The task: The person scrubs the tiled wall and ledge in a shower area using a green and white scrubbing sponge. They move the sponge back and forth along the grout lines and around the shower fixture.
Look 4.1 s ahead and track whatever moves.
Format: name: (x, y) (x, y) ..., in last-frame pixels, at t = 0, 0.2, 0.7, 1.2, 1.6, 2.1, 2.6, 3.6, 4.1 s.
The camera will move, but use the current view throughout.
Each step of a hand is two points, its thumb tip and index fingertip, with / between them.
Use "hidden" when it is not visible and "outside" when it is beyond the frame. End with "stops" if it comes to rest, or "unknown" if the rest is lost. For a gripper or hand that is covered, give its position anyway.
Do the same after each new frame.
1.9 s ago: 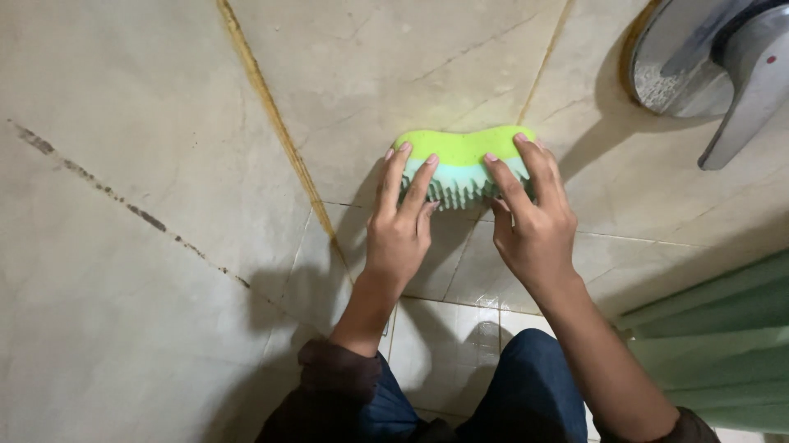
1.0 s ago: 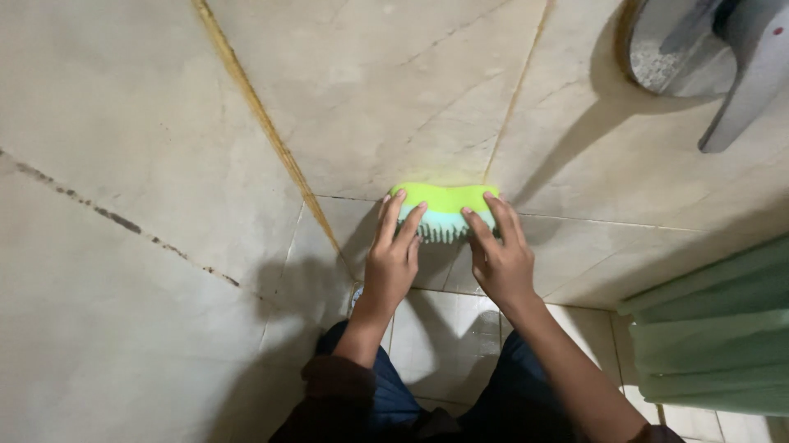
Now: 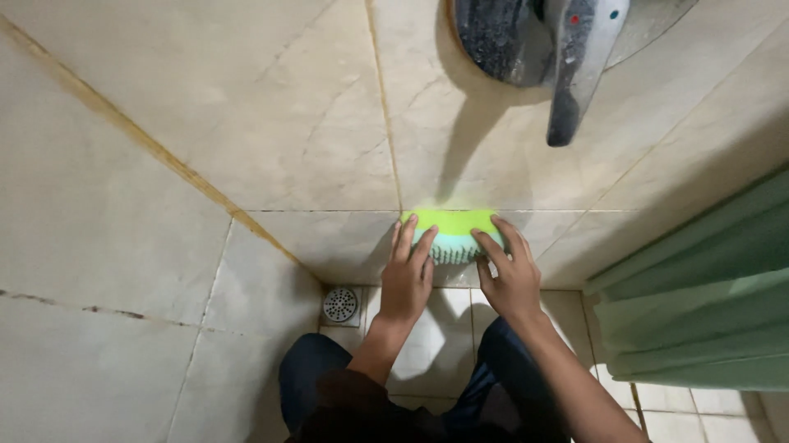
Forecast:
green and yellow scrubbing sponge: (452, 234) (467, 236) (458, 238) (439, 250) (437, 255) (437, 247) (444, 223) (442, 238) (444, 257)
left hand: (428, 259)/(435, 228) (442, 260)/(452, 227) (432, 262)/(443, 235) (415, 272)/(424, 244) (413, 274)/(423, 248) (413, 265)/(421, 239) (411, 240)/(419, 213) (427, 264)/(427, 230) (427, 276)/(430, 248)
right hand: (482, 258)/(476, 232) (495, 261)/(492, 234) (482, 264)/(479, 237) (461, 272)/(458, 245) (458, 277)/(456, 251) (461, 267)/(460, 242) (471, 242)/(471, 213) (461, 263)/(457, 231) (460, 277)/(460, 249)

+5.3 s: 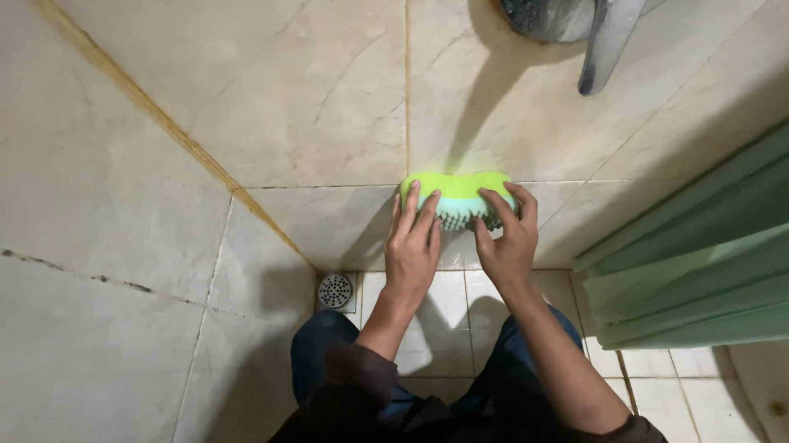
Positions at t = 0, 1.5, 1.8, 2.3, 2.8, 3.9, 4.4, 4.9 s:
green and yellow scrubbing sponge: (456, 199) (394, 236) (393, 243) (397, 240) (393, 209) (354, 225) (374, 239) (379, 210)
left hand: (438, 223)/(437, 192) (377, 254)/(375, 231) (380, 260)/(378, 239) (382, 257)/(380, 239) (374, 228)/(369, 205) (336, 244)/(331, 217) (357, 256)/(354, 232) (357, 228)/(353, 204)
right hand: (478, 220)/(484, 192) (413, 254)/(414, 230) (413, 260)/(413, 235) (417, 256)/(418, 235) (421, 226)/(423, 202) (378, 244)/(372, 219) (397, 254)/(394, 232) (406, 228)/(406, 204)

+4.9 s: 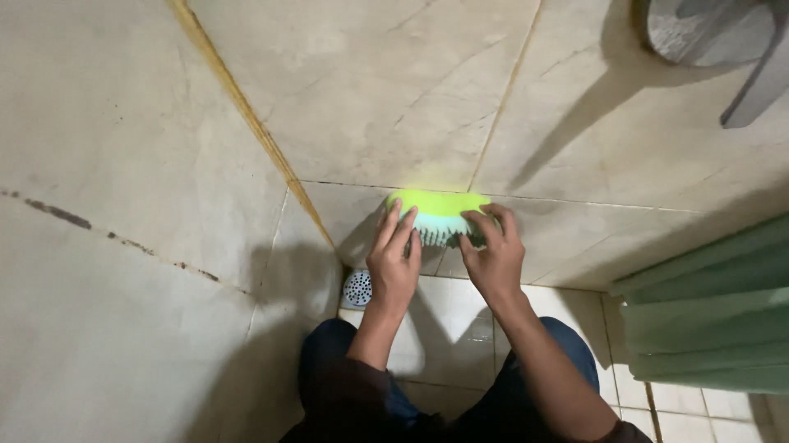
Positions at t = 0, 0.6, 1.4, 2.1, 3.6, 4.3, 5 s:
green and yellow scrubbing sponge: (439, 217) (464, 175) (566, 192) (558, 200) (504, 254) (500, 252) (587, 196)
left hand: (415, 232)/(415, 208) (435, 198)/(429, 168) (537, 220)/(544, 184) (522, 234)/(559, 201) (476, 280)/(501, 255) (474, 278)/(495, 253) (549, 253)/(581, 175)
right hand: (464, 237)/(467, 213) (496, 201)/(503, 168) (598, 219)/(601, 186) (570, 236)/(575, 196) (520, 278)/(516, 254) (514, 275)/(516, 253) (618, 254)/(622, 190)

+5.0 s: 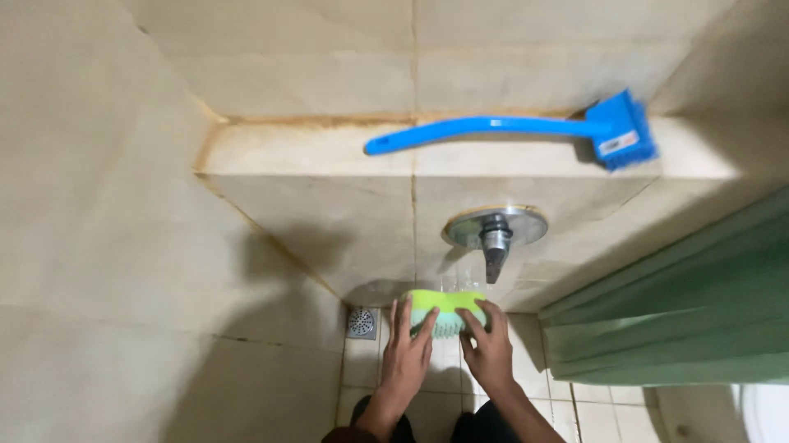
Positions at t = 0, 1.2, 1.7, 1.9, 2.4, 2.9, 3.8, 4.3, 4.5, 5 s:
green and yellow scrubbing sponge: (446, 313) outside outside outside hidden hidden outside outside outside outside
left hand: (429, 339)/(437, 309) outside outside outside unknown
right hand: (464, 334)/(461, 309) outside outside outside unknown

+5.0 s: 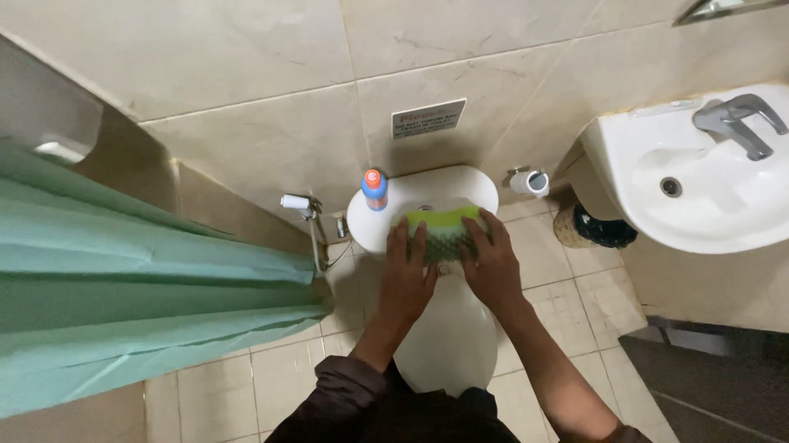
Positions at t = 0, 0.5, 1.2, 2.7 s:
green and yellow scrubbing sponge: (444, 233) (446, 200) (452, 198) (443, 238)
left hand: (438, 266)/(422, 224) (442, 228)/(426, 193) (448, 219)/(430, 180) (322, 313)/(270, 293)
right hand: (463, 250)/(467, 218) (461, 210)/(464, 180) (460, 214)/(468, 180) (350, 287)/(338, 242)

